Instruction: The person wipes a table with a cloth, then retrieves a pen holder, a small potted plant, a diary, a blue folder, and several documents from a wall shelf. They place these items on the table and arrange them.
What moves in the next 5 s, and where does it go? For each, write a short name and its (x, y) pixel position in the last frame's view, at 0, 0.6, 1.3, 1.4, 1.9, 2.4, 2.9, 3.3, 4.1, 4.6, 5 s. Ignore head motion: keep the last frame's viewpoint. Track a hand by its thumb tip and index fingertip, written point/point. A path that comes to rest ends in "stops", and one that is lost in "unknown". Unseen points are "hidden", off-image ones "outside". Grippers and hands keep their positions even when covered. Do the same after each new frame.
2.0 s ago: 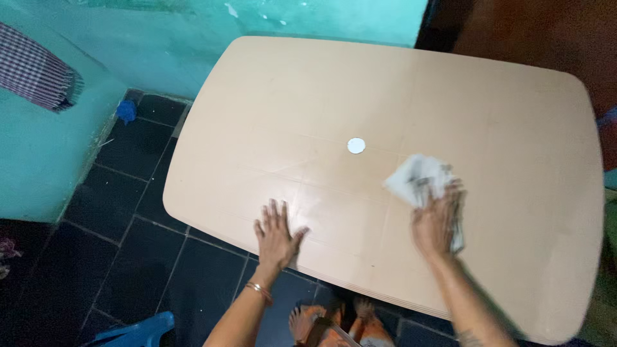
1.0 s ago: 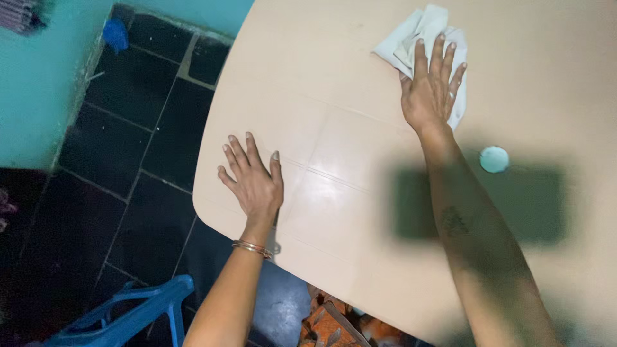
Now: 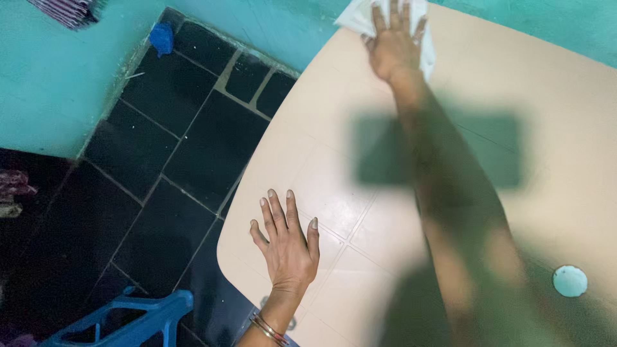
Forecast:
white wiping cloth: (389, 25) (304, 144) (493, 39) (533, 56) outside outside outside outside (601, 308) outside (472, 271)
left hand: (315, 223)/(287, 193) (319, 203)/(292, 178) (315, 200)/(289, 173) (314, 198)/(287, 170) (308, 194)/(277, 170) outside/(605, 214) (609, 269)/(599, 217) (604, 261)/(587, 210) (535, 335)/(519, 277) (456, 303)/(427, 256) (402, 267)/(382, 226)
right hand: (363, 37)/(375, 3) (301, 172)/(285, 143) (466, 46)/(492, 25) (502, 60)/(533, 40) outside outside outside (610, 271)/outside (557, 319)/(585, 294) (612, 296)/outside (442, 285)/(465, 260)

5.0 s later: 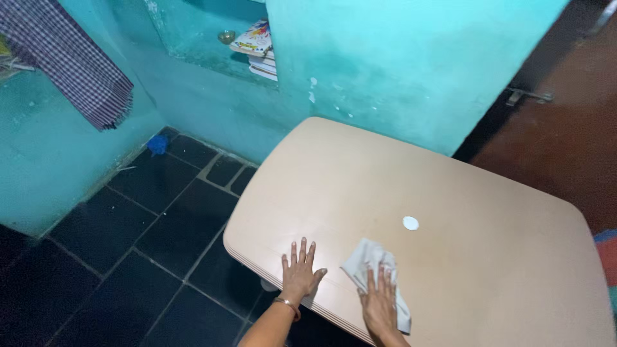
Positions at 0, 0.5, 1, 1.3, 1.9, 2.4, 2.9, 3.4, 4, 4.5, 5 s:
white wiping cloth: (376, 275) (337, 230) (317, 226) (340, 216) (295, 220) (256, 234) (479, 314) (325, 261) (503, 283) (377, 237) (498, 235)
left hand: (326, 270)/(312, 242) (268, 237)/(243, 216) (263, 227)/(251, 209) (254, 218)/(233, 205) (219, 207)/(214, 205) (253, 221)/(242, 211) (265, 225)/(248, 212) (303, 238)/(293, 220) (312, 254)/(292, 230) (331, 251)/(323, 237) (401, 253)/(384, 211)
right hand: (359, 290)/(370, 267) (320, 242)/(335, 224) (307, 239)/(317, 221) (318, 223)/(340, 210) (323, 228)/(322, 224) (273, 251)/(267, 239) (478, 322)/(495, 315) (328, 282)/(333, 266) (467, 271)/(480, 273) (393, 242)/(396, 231) (475, 251)/(478, 235)

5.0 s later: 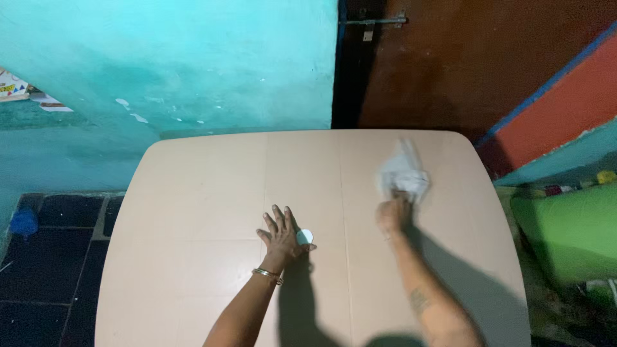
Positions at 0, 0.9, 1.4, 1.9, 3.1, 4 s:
white wiping cloth: (404, 176) (479, 167) (385, 187) (383, 168) (495, 230) (422, 262)
left hand: (317, 249)/(286, 209) (317, 254)/(278, 208) (320, 245)/(281, 201) (264, 278)/(216, 243) (259, 276)/(208, 243) (256, 308)/(239, 279)
right hand: (389, 202)/(388, 184) (465, 186)/(476, 177) (372, 211)/(375, 206) (386, 180)/(396, 173) (469, 251)/(500, 250) (419, 299)/(426, 278)

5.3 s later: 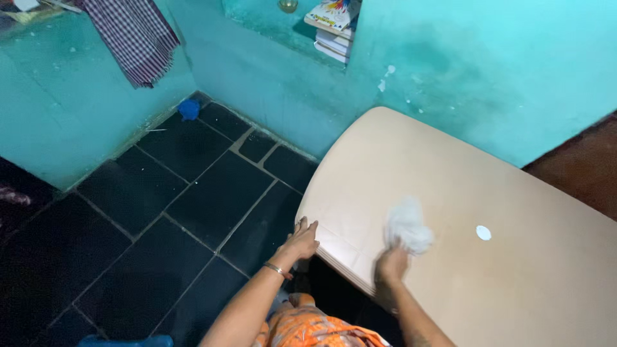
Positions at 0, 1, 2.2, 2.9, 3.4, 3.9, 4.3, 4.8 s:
white wiping cloth: (408, 227) (347, 178) (363, 132) (423, 190) (320, 200) (493, 302) (404, 247) outside
left hand: (317, 246)/(315, 224) (337, 196)/(339, 174) (352, 201)/(357, 160) (332, 203)/(328, 185) (332, 208)/(323, 193) (343, 260)/(338, 233) (382, 250)/(384, 226) (447, 282)/(454, 252)
right hand: (391, 247)/(398, 235) (364, 198)/(357, 184) (368, 155)/(370, 138) (434, 203)/(437, 192) (334, 233)/(330, 217) (458, 307)/(472, 301) (419, 289)/(411, 264) outside

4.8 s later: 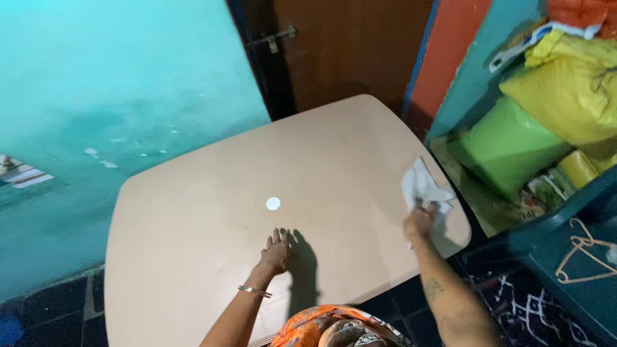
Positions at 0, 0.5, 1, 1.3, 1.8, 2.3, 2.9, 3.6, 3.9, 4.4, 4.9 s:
white wiping cloth: (425, 193) (324, 197) (339, 133) (304, 135) (430, 127) (341, 223) (357, 236) (237, 249) (274, 214) (161, 170) (61, 301)
left hand: (296, 258)/(286, 230) (291, 247)/(281, 218) (319, 230)/(280, 199) (323, 226)/(284, 193) (317, 227)/(277, 194) (296, 223)/(275, 193) (222, 309)/(198, 298) outside/(137, 334) (169, 318)/(136, 296) (172, 320)/(142, 282) (125, 302)/(116, 297)
right hand: (409, 207)/(416, 198) (328, 226)/(326, 225) (329, 176)/(315, 159) (300, 174)/(289, 164) (419, 154)/(428, 145) (339, 263)/(338, 245) (352, 269)/(355, 246) (283, 243)/(297, 237) (296, 217)/(315, 206) (222, 185)/(217, 174) (157, 306)/(145, 305)

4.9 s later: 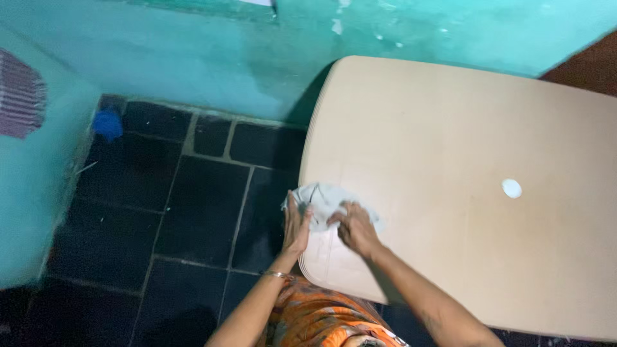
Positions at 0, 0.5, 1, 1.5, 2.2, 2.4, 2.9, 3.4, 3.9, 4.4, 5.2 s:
white wiping cloth: (326, 206) (425, 254) (245, 246) (263, 162) (270, 96) (299, 99) (385, 78) (325, 19) stops
dark brown pen holder with pens: hidden hidden hidden outside outside outside outside outside outside outside (272, 97)
left hand: (314, 208)/(290, 193) (303, 253)/(299, 247) (218, 214)/(230, 211) (242, 190)/(230, 156) (274, 116)/(272, 93) (268, 92)/(279, 77) (283, 63)/(288, 57) outside outside outside (149, 34)/(181, 1)
right hand: (343, 229)/(331, 222) (422, 281)/(421, 271) (284, 221)/(280, 216) (281, 158)/(275, 144) (266, 115)/(280, 103) (301, 114)/(303, 110) (366, 90)/(393, 79) (301, 6)/outside outside outside (246, 122)/(252, 99)

